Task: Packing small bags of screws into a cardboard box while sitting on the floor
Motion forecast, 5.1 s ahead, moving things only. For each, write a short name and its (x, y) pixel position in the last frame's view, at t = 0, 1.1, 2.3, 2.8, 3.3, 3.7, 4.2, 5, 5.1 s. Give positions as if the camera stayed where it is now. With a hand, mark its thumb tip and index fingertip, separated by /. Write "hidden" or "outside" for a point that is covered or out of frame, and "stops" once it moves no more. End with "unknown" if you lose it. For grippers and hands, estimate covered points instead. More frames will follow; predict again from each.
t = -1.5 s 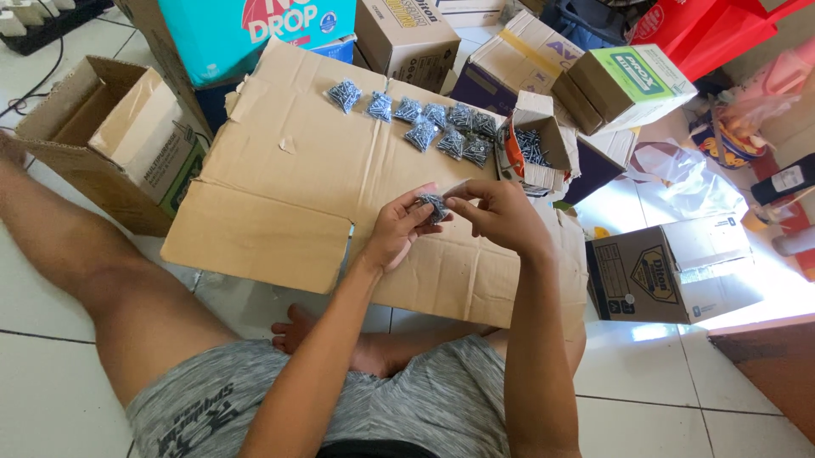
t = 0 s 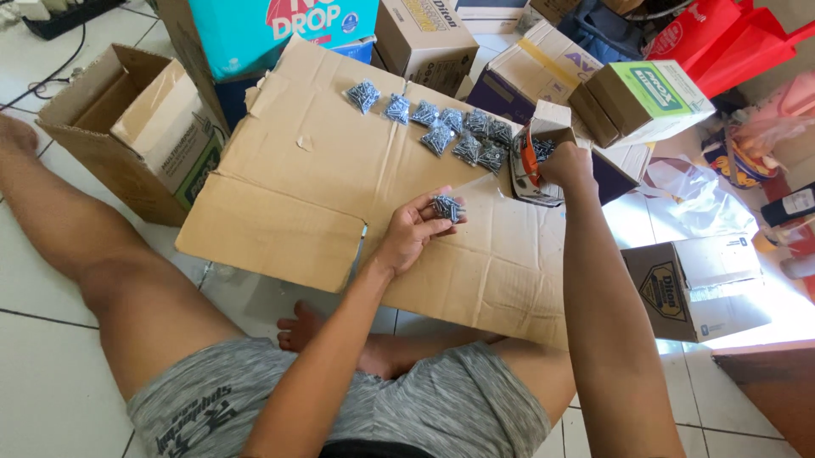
right hand: (532, 171)/(553, 166) (569, 156)/(569, 167) (493, 194)/(491, 195) (471, 210)/(463, 206) (469, 220)/(463, 211) (468, 222)/(466, 211) (471, 228)/(466, 216) (468, 220)/(464, 213) (466, 219)/(462, 211)

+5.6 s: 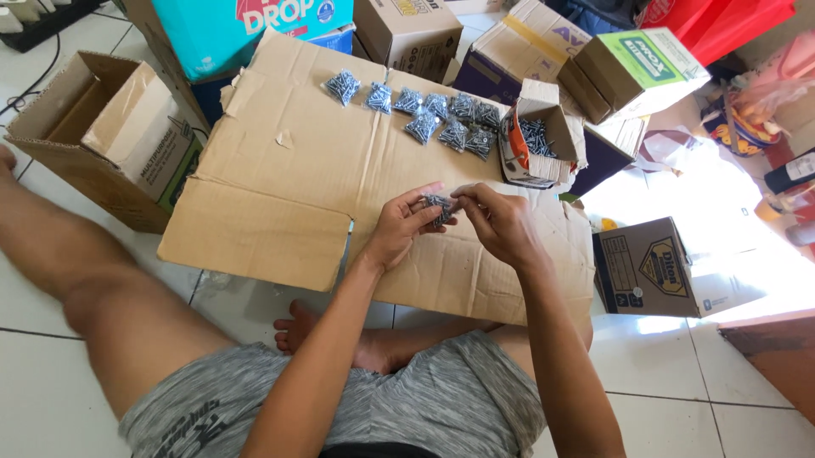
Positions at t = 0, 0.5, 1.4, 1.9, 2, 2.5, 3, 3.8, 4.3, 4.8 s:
right hand: (460, 198)/(454, 197) (451, 205)/(454, 201) (453, 202)/(455, 198) (454, 202)/(448, 200) (451, 202)/(448, 199) (452, 200)/(448, 201) (534, 139)/(529, 130) (520, 147)/(522, 145) stops

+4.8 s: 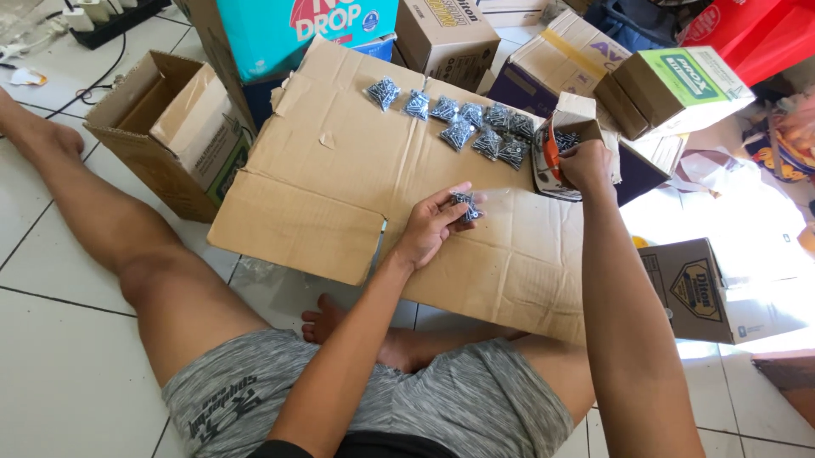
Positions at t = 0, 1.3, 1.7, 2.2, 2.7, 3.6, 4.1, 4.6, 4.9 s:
right hand: (557, 160)/(556, 157) (566, 147)/(570, 142) (561, 175)/(563, 159) (532, 184)/(542, 180) (497, 211)/(497, 201) (487, 217)/(481, 205) (477, 218)/(479, 210) (475, 213)/(476, 204) (479, 210)/(479, 205)

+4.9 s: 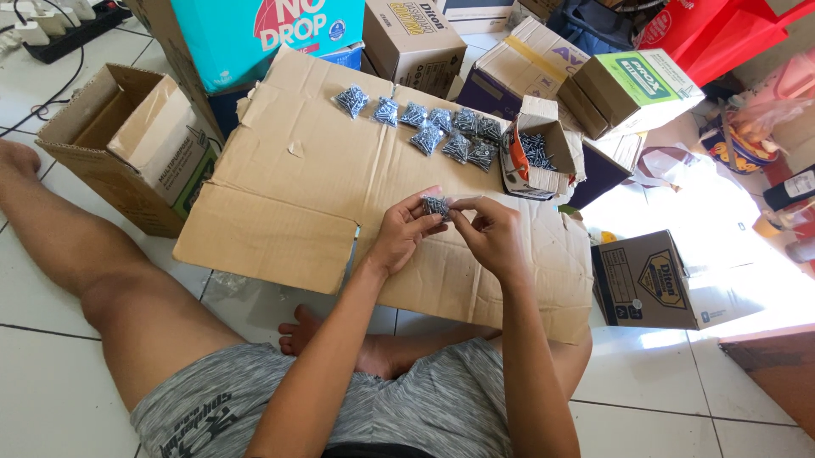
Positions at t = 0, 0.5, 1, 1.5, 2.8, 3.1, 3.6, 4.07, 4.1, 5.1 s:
right hand: (450, 212)/(450, 207) (530, 154)/(534, 144) (526, 164)/(536, 159) (527, 161)/(530, 159) (472, 220)/(472, 206) (468, 210)/(464, 200) (452, 211)/(449, 198) (453, 203)/(457, 199) (455, 202)/(459, 197) (526, 164)/(548, 157)

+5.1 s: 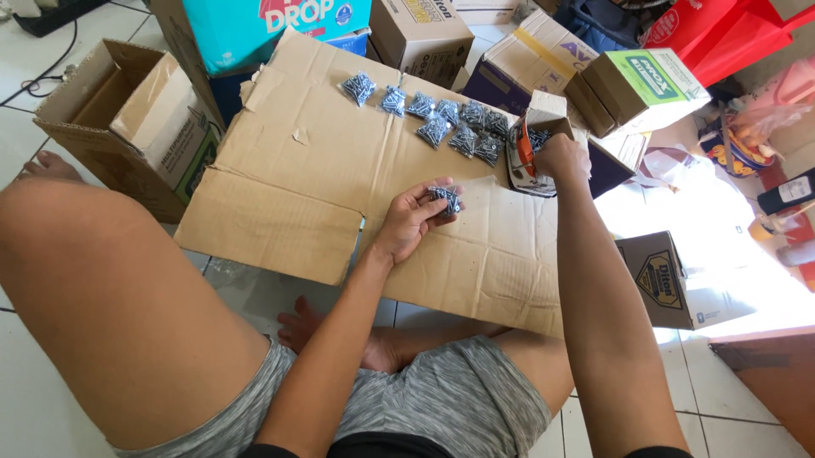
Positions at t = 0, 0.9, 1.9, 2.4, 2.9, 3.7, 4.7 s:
small metal screw: hidden hidden (505, 162) (452, 182) hidden hidden hidden
right hand: (530, 160)/(551, 154) (520, 133)/(524, 126) (510, 165)/(512, 158) (460, 185)/(471, 172) (456, 191)/(454, 181) (449, 192)/(452, 186) (537, 150)/(530, 143)

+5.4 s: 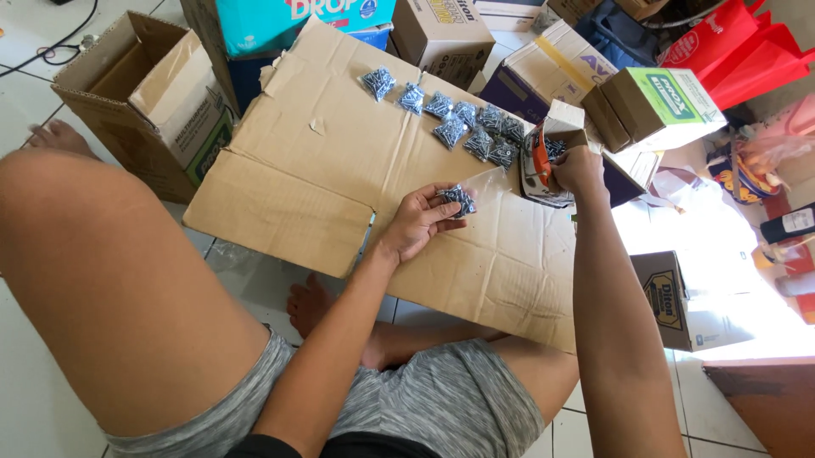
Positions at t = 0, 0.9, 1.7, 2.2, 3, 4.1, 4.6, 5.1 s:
left hand: (459, 206)/(460, 185) (458, 206)/(465, 183) (459, 197)/(462, 189) (459, 195)/(461, 190) (469, 211)/(462, 182) stops
right hand: (548, 169)/(552, 164) (551, 168)/(550, 168) (489, 199)/(492, 188) (484, 201)/(487, 192) (473, 193)/(475, 184) (467, 204)/(472, 194) (466, 194)/(482, 189) (469, 197)/(467, 191)

